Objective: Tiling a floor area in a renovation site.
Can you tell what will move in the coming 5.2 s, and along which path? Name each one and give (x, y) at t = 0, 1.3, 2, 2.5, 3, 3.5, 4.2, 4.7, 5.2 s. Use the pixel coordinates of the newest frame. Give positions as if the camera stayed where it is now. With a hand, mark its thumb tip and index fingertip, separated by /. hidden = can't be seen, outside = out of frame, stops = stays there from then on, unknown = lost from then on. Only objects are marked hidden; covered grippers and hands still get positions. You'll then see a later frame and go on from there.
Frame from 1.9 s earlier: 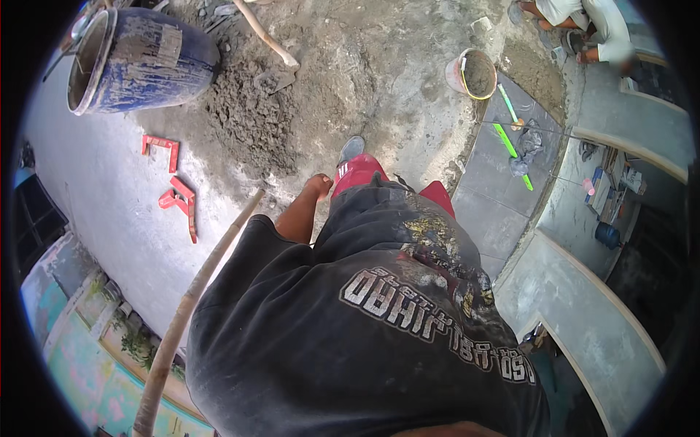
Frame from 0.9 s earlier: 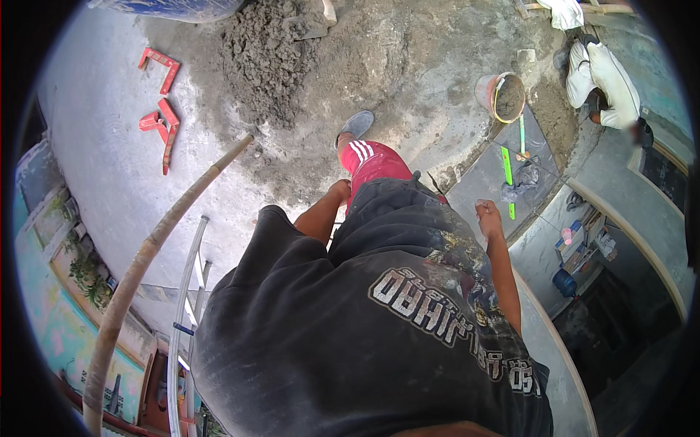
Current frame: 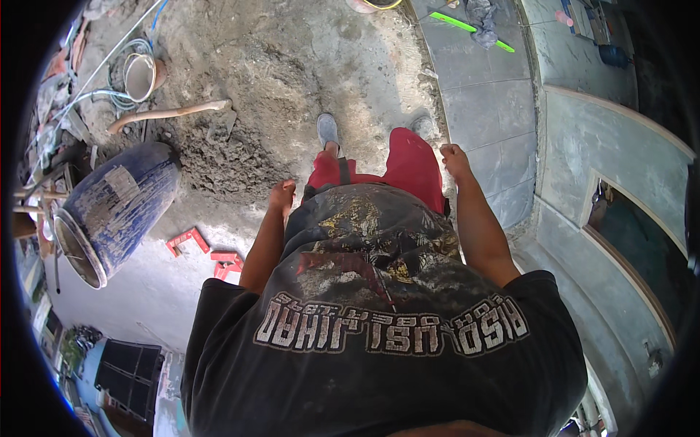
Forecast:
left hand: (292, 185)/(295, 184) (254, 138)/(255, 136) (280, 136)/(279, 132) (261, 147)/(263, 147) (273, 144)/(272, 141) (273, 156)/(270, 151) stops
right hand: (442, 150)/(443, 149) (420, 170)/(413, 175) (429, 126)/(429, 127) (426, 135)/(427, 136) (430, 140)/(431, 140) stops

